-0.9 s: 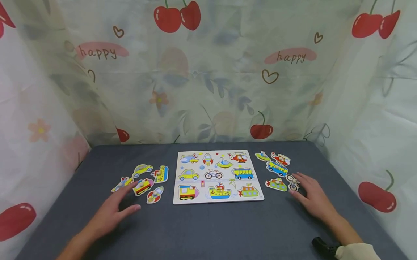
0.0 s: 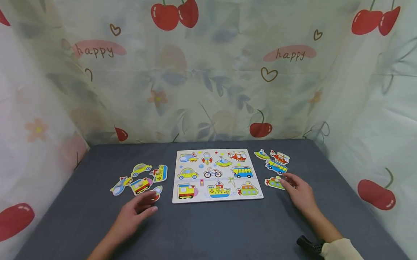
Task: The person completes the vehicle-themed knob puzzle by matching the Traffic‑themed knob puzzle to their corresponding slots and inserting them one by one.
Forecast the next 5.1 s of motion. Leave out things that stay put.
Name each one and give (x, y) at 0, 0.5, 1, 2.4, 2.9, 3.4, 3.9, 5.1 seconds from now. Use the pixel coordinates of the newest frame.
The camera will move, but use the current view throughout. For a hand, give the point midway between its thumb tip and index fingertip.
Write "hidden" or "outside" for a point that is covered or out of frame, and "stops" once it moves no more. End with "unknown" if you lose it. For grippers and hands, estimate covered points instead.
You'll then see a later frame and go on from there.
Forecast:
green submarine puzzle piece: (276, 183) (276, 183) (275, 182) (269, 183) (259, 186) (252, 188) (251, 189) (249, 190)
left hand: (160, 197) (168, 198) (177, 195) (180, 191) stops
right hand: (279, 175) (275, 177) (273, 180) (267, 178) (259, 180) (253, 183) (249, 184) (245, 185)

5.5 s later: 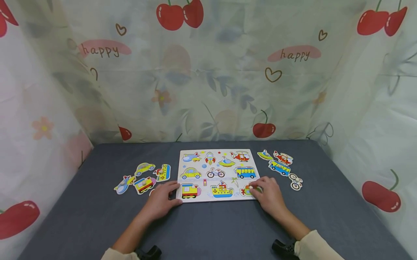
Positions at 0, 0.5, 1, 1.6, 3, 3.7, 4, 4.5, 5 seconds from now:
blue bus puzzle piece: (280, 168) (280, 168) (280, 168) (280, 168) (276, 168) (271, 171) (269, 170) (262, 170) (255, 170)
right hand: (248, 185) (251, 180) (259, 170) (269, 166) (273, 168) (268, 170) (267, 168) (260, 167) (252, 168)

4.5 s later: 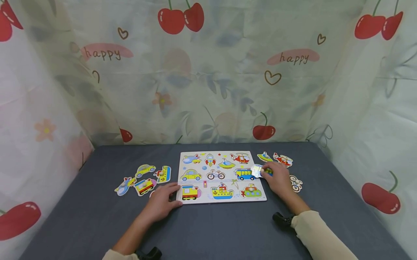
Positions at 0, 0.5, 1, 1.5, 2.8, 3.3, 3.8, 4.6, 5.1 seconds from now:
blue bus puzzle piece: (262, 171) (254, 172) (248, 172) (246, 173) stops
right hand: (260, 169) (252, 170) (245, 170) (243, 171) (245, 167) (247, 160) (253, 153) (263, 154) (264, 156)

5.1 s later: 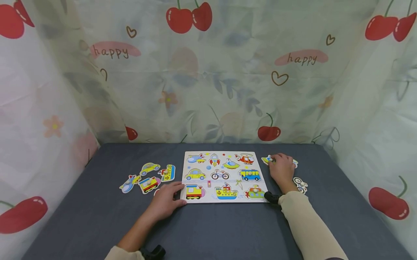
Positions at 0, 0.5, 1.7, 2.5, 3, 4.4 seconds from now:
yellow UFO puzzle piece: (268, 160) (267, 160) (252, 161) (240, 163) (233, 165) (230, 164)
right hand: (269, 158) (268, 156) (253, 156) (241, 159) (235, 160) (230, 161)

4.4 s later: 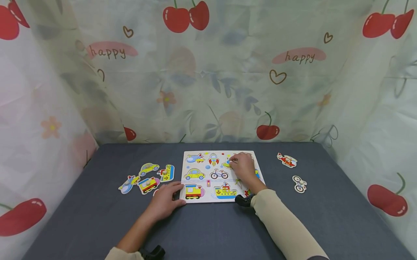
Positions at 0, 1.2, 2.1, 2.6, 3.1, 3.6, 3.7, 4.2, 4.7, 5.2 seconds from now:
bicycle puzzle piece: (299, 184) (299, 184) (299, 184) (299, 184) (300, 184) (300, 185) (301, 185) (295, 180) (282, 174) (269, 167)
right hand: (229, 160) (236, 161) (267, 172) (284, 179) (293, 181) (298, 181) (298, 181) (291, 175) (279, 170) (267, 164)

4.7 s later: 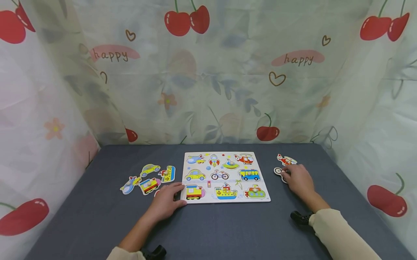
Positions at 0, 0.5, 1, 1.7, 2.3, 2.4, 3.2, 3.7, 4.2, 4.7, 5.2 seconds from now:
bicycle puzzle piece: (282, 174) (269, 168) (257, 162) (243, 162) (233, 164) (232, 165) (222, 171) (219, 173) stops
right hand: (279, 171) (267, 165) (255, 160) (240, 160) (231, 163) (230, 163) (220, 168) (217, 170) (216, 171) (216, 171) (220, 169)

